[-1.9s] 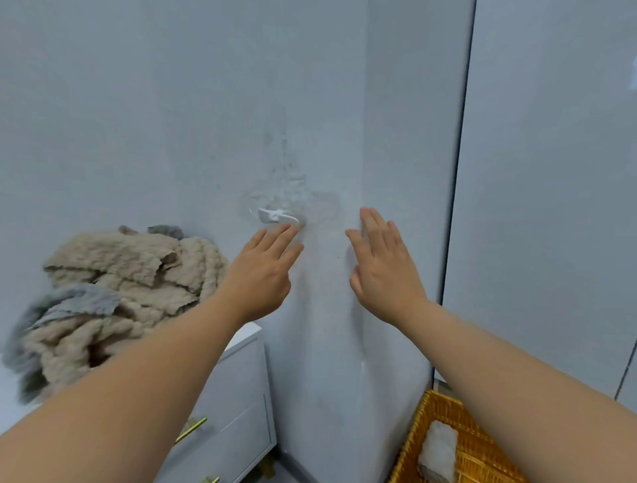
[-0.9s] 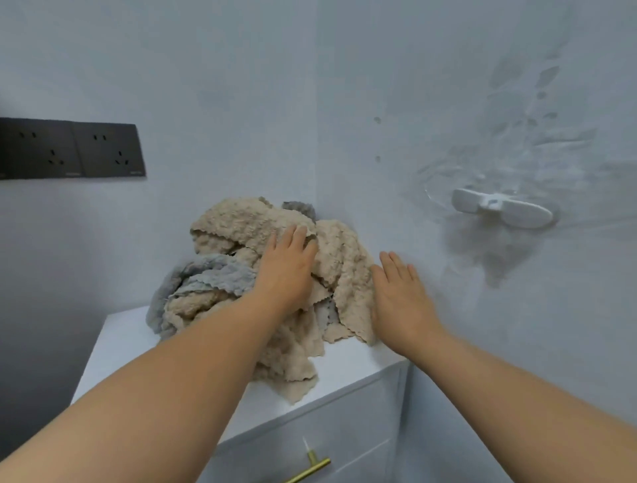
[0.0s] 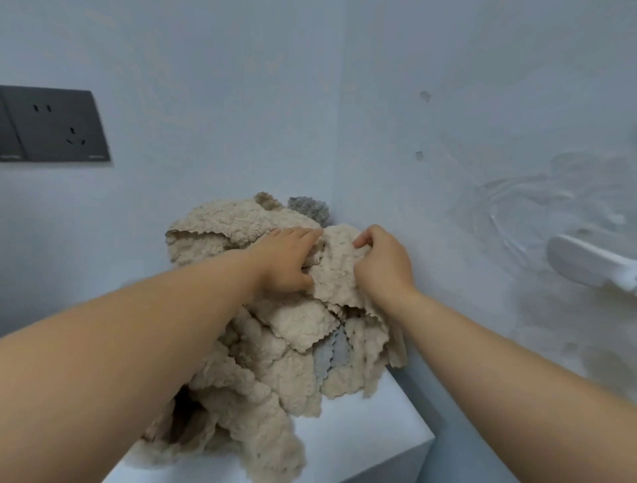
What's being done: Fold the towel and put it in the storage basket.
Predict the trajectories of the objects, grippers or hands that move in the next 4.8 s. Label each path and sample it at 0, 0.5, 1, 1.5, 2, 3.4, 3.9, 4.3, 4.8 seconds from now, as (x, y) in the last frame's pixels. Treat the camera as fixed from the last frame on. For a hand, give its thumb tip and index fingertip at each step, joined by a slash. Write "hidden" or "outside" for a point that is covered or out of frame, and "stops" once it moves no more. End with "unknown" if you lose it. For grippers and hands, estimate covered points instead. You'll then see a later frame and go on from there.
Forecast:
beige textured towel: (348, 284) (420, 360) outside outside outside outside outside outside outside
pile of beige and grey towels: (259, 299) (259, 299) (259, 299) (259, 299) (259, 299) (259, 299) (259, 299) (259, 299) (229, 282)
beige textured towel: (224, 408) (224, 408) (224, 408) (224, 408) (224, 408) (224, 408) (224, 408) (189, 396) (147, 382)
left hand: (315, 280)/(322, 223) (392, 348)/(381, 259) (399, 448)/(395, 448) (406, 482)/outside (421, 466)/outside (364, 397)/(367, 413) (343, 357)/(353, 367) (183, 424)/(204, 419) (81, 415)/(31, 444)
right hand: (371, 261)/(356, 244) (438, 258)/(424, 236) (477, 479)/(460, 471) outside outside (419, 465)/outside (434, 455)/(433, 465) outside (128, 373)/(102, 339)

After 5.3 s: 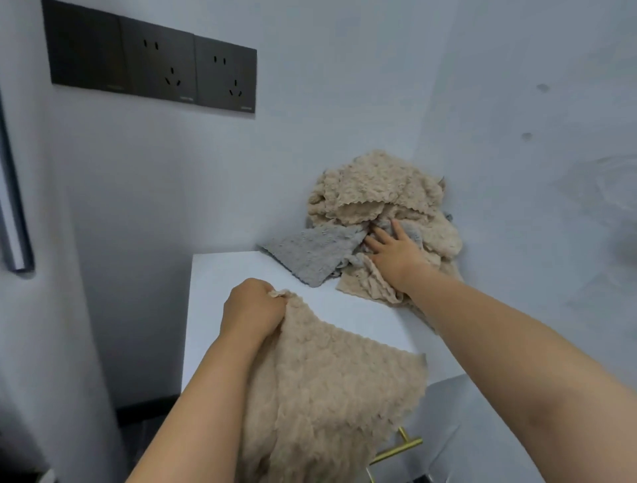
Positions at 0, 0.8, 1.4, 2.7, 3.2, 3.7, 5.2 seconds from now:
beige textured towel: (318, 388) (320, 405) (328, 363) (324, 344) (335, 342) (327, 342) (418, 383)
beige textured towel: (378, 279) (413, 290) stops
left hand: (275, 299)/(267, 309) (322, 278)/(325, 286) (240, 266)/(235, 285) (241, 317)/(241, 328) (337, 348)/(332, 314) (363, 366)/(343, 325) (414, 307)/(421, 308)
right hand: (384, 269)/(362, 248) (345, 337)/(342, 290) (373, 253)/(386, 257) (355, 396)/(364, 378) (383, 358)/(410, 342) (398, 358)/(429, 362) (480, 325)/(451, 313)

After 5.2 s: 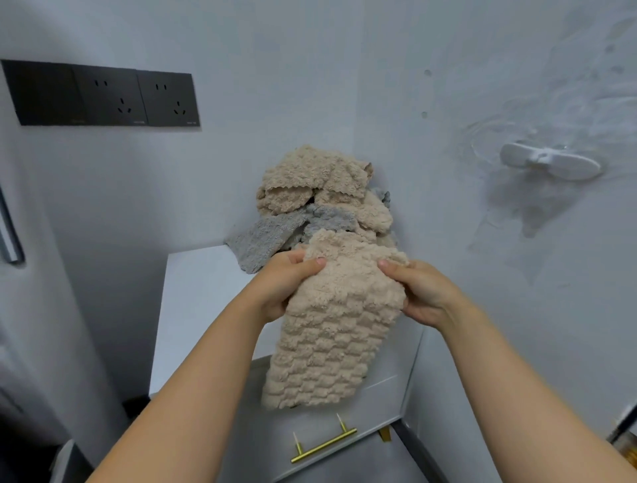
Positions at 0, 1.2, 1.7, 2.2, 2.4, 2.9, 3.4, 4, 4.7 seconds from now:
beige textured towel: (336, 319) (281, 337) (287, 334) (287, 336) (288, 336) (287, 344) stops
left hand: (328, 261)/(336, 262) (254, 267)/(245, 277) (249, 291)/(244, 277) (245, 287)/(241, 274) (246, 284)/(247, 269) (250, 269)/(253, 285) (261, 291)/(252, 278) (245, 303)/(256, 280) (259, 313)/(246, 299)
right hand: (375, 266)/(363, 264) (300, 282)/(314, 282) (309, 272)/(325, 274) (311, 284)/(307, 275) (316, 280)/(305, 270) (318, 273)/(309, 283) (294, 291)/(309, 288) (295, 303)/(298, 274) (306, 304)/(322, 294)

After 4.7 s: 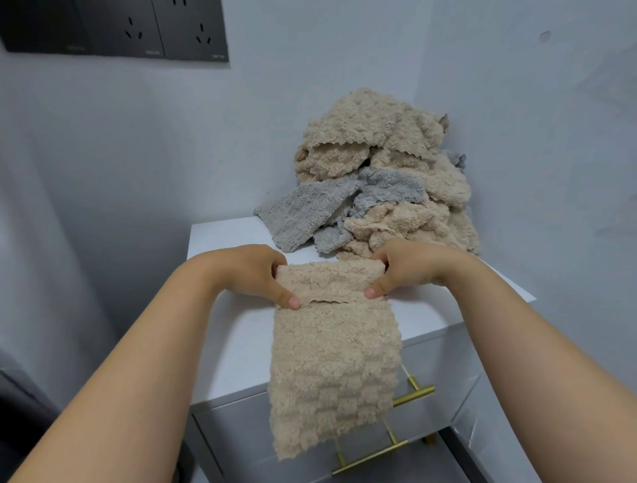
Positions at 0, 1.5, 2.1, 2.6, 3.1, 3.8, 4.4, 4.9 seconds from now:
beige textured towel: (333, 349) (330, 315) (333, 261) (334, 282) (334, 291) (484, 287) outside outside
left hand: (301, 305)/(283, 285) (301, 302)/(294, 278) (306, 268)/(295, 240) (321, 255)/(296, 277) (322, 294)/(314, 275) (468, 302)/(451, 276) outside outside
right hand: (359, 297)/(378, 284) (355, 303)/(353, 277) (361, 258)/(363, 240) (346, 284)/(370, 276) (344, 290)/(348, 263) (542, 282)/(539, 272) outside outside

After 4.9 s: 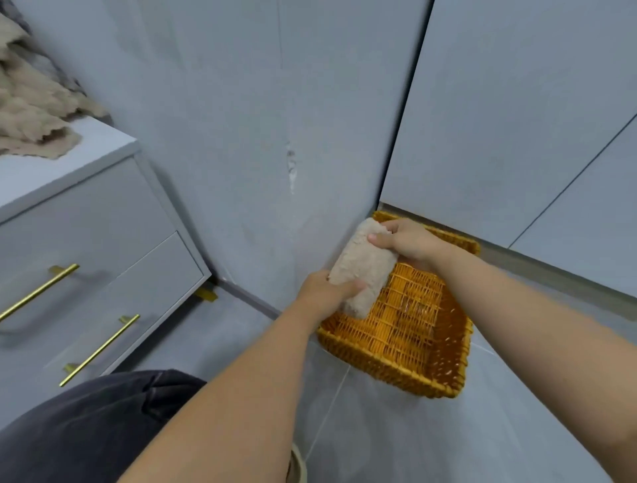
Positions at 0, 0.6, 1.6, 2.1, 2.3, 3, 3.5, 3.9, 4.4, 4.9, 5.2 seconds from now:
beige textured towel: (362, 267) (356, 353) (336, 380) (338, 381) (335, 377) (334, 367) stops
orange wicker basket: (403, 309) (399, 299) (386, 363) (387, 359) (386, 358) (384, 353) (382, 350) (378, 343) (364, 378) stops
left hand: (365, 282)/(353, 279) (326, 323)/(319, 324) (313, 352)/(313, 349) (314, 350)/(314, 347) (313, 351)/(313, 348) (311, 354)/(315, 351) (316, 351)/(315, 350) (316, 345)/(315, 342) (334, 284)/(337, 282) (286, 199)/(294, 158) (26, 135)/(28, 54)
right hand: (365, 237)/(363, 243) (362, 337)/(358, 343) (337, 357)/(344, 359) (337, 362)/(348, 367) (335, 360)/(341, 362) (345, 351)/(346, 360) (322, 358)/(340, 326) (322, 345)/(338, 319) (351, 296)/(366, 270) (337, 220)/(339, 166) (161, 163)/(134, 76)

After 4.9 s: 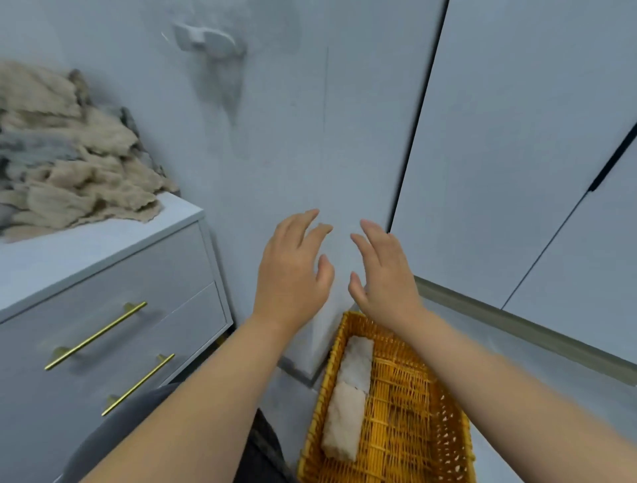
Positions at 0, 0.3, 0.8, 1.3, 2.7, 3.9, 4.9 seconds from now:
beige textured towel: (75, 194) (75, 194) (75, 194) (75, 194) outside (31, 267) (24, 245)
left hand: (321, 255)/(325, 228) (189, 214)/(195, 173) outside outside outside outside outside
right hand: (352, 272)/(354, 234) (245, 229)/(239, 181) (74, 224)/(64, 180) (43, 230)/(43, 206) outside (50, 130)/(76, 149) (73, 165)/(88, 183)

